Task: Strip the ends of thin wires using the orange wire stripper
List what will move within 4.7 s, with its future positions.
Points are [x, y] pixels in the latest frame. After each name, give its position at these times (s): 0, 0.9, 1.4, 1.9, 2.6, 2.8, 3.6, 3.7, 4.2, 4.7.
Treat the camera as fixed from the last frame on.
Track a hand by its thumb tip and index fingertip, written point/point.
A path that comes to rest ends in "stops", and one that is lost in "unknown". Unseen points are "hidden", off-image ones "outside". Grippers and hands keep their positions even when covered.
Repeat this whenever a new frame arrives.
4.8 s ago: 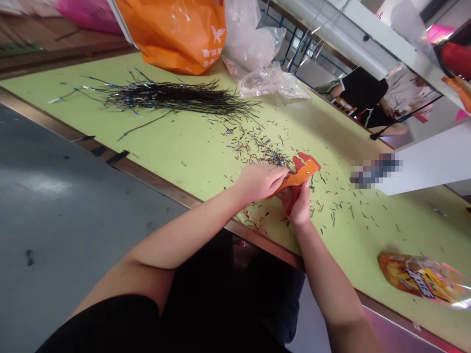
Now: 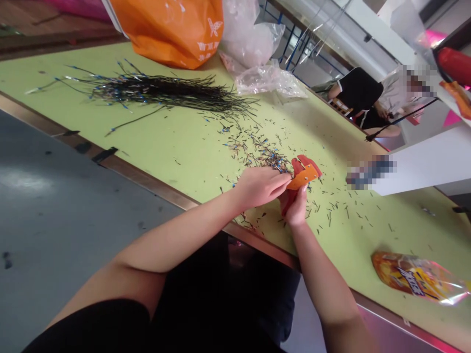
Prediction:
orange wire stripper: [302, 176] [304, 178] [300, 178] [291, 179] [287, 180] [287, 179] [288, 179] [288, 178] [288, 178] [311, 184]
left hand: [286, 180]/[284, 183] [285, 183]/[284, 186] [275, 160]/[276, 167] [273, 161]/[274, 161] [271, 159]/[271, 159] [271, 159]/[271, 160] [271, 160]/[272, 161] [271, 159]/[272, 161] [271, 160]/[271, 161] [255, 142]/[259, 148]
right hand: [304, 182]/[285, 172] [306, 183]/[282, 179] [316, 176]/[284, 189] [306, 176]/[276, 189] [301, 177]/[275, 188] [300, 177]/[273, 187] [297, 178]/[275, 191] [297, 177]/[275, 191] [287, 178]/[276, 194] [305, 185]/[292, 195]

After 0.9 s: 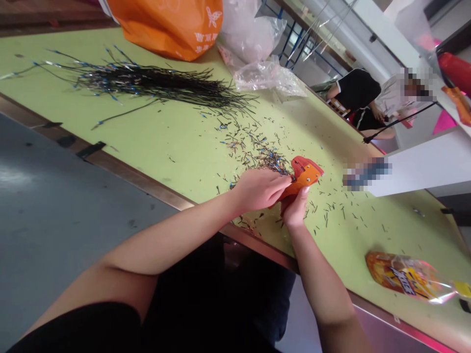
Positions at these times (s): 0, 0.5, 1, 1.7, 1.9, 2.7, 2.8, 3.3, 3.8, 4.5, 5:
orange wire stripper: [303, 178] [300, 179] [290, 180] [286, 180] [286, 179] [287, 179] [287, 179] [287, 179] [311, 186] [301, 178] [307, 182]
left hand: [284, 184]/[283, 187] [275, 161]/[276, 168] [272, 161]/[272, 160] [270, 159]/[270, 159] [270, 159]/[270, 159] [270, 159]/[271, 160] [270, 159]/[271, 160] [271, 160]/[270, 161] [255, 141]/[258, 147] [283, 178]/[281, 180] [285, 184]/[285, 188]
right hand: [305, 184]/[281, 179] [315, 177]/[283, 190] [306, 177]/[274, 190] [300, 179]/[274, 189] [299, 178]/[272, 188] [297, 179]/[274, 191] [296, 178]/[274, 191] [286, 178]/[274, 195] [305, 186]/[290, 196] [300, 185]/[282, 176] [306, 192]/[287, 180]

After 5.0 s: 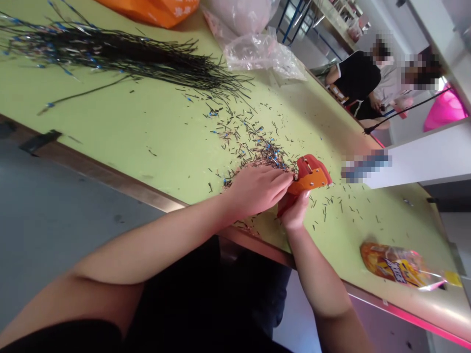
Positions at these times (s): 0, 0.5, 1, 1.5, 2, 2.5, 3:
orange wire stripper: [309, 178] [313, 181] [313, 180] [299, 173] [290, 176] [289, 176] [285, 175]
short thin black wire: hidden hidden hidden [284, 157] [282, 155] [277, 153] [275, 154]
left hand: [286, 181]/[285, 184] [287, 185]/[284, 188] [289, 186]/[285, 189] [275, 155]/[278, 159] [273, 155]/[273, 155] [268, 153]/[269, 147] [267, 154]/[270, 151]
right hand: [308, 189]/[287, 176] [308, 188]/[286, 185] [303, 187]/[285, 186] [306, 174]/[279, 186] [303, 170]/[274, 187] [303, 172]/[273, 186] [294, 174]/[272, 188]

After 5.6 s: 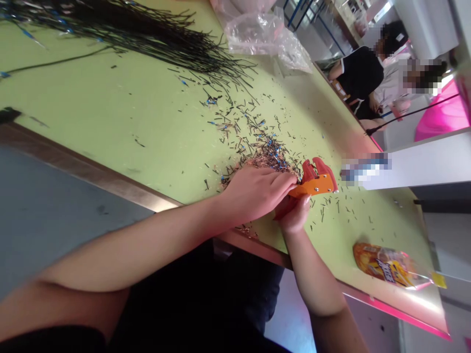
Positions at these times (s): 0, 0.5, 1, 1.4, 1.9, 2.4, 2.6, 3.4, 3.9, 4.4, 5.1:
orange wire stripper: [315, 183] [318, 184] [318, 184] [317, 184] [318, 183] [317, 181] [315, 179] [294, 180] [292, 180] [293, 179] [291, 177]
left hand: [291, 184]/[289, 184] [292, 188]/[290, 190] [293, 190]/[290, 191] [293, 192]/[293, 191] [291, 190]/[291, 191] [292, 191]/[291, 192] [291, 183]/[289, 184] [271, 154]/[274, 150] [270, 153]/[272, 149] [270, 153]/[273, 148] [264, 155]/[271, 152]

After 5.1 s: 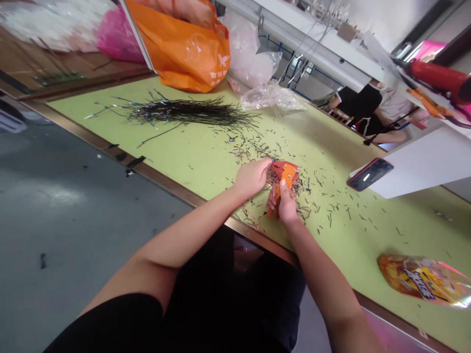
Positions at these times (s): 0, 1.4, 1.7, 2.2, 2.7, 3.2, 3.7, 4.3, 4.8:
orange wire stripper: [284, 179] [303, 180] [313, 187] [316, 183] [318, 182] [298, 179] [294, 180] [299, 182] [302, 182]
left hand: [265, 168]/[271, 166] [273, 170]/[275, 177] [271, 167]/[272, 174] [272, 167]/[273, 169] [271, 167]/[273, 169] [271, 166]/[272, 168] [275, 174]/[277, 178] [281, 185]/[279, 189] [282, 187]/[280, 191]
right hand: [282, 178]/[274, 195] [283, 181]/[279, 178] [293, 183]/[291, 174] [300, 181]/[296, 166] [303, 180]/[300, 167] [287, 180]/[280, 181] [300, 178]/[275, 185] [300, 186]/[283, 174] [300, 185]/[283, 184]

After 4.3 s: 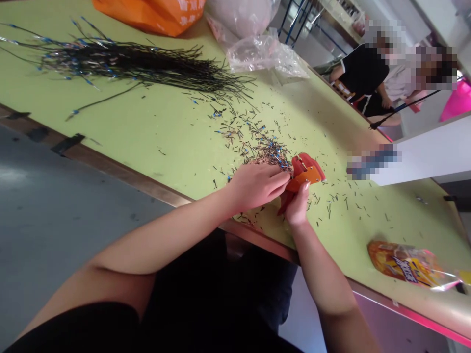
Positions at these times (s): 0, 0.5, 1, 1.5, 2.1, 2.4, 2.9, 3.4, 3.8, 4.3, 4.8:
orange wire stripper: [305, 175] [309, 175] [309, 172] [290, 178] [291, 177] [291, 178] [289, 176] [290, 173] [332, 177] [290, 175] [284, 163]
short thin black wire: hidden hidden [292, 172] [281, 152] [279, 154] [279, 155] [275, 152] [273, 151] hidden hidden hidden
left hand: [285, 179]/[281, 183] [287, 183]/[282, 185] [285, 175]/[283, 178] [268, 154]/[276, 152] [265, 154]/[272, 155] [266, 155]/[272, 155] [264, 156]/[271, 153] [260, 156]/[271, 153] [252, 130]/[255, 135] [288, 177]/[285, 186] [279, 160]/[284, 166]
right hand: [308, 180]/[285, 163] [307, 179]/[285, 174] [311, 174]/[283, 187] [303, 173]/[271, 188] [303, 171]/[276, 185] [297, 171]/[276, 190] [296, 172]/[275, 188] [290, 175]/[275, 190] [335, 171]/[315, 177] [293, 177]/[270, 185] [273, 187]/[265, 184]

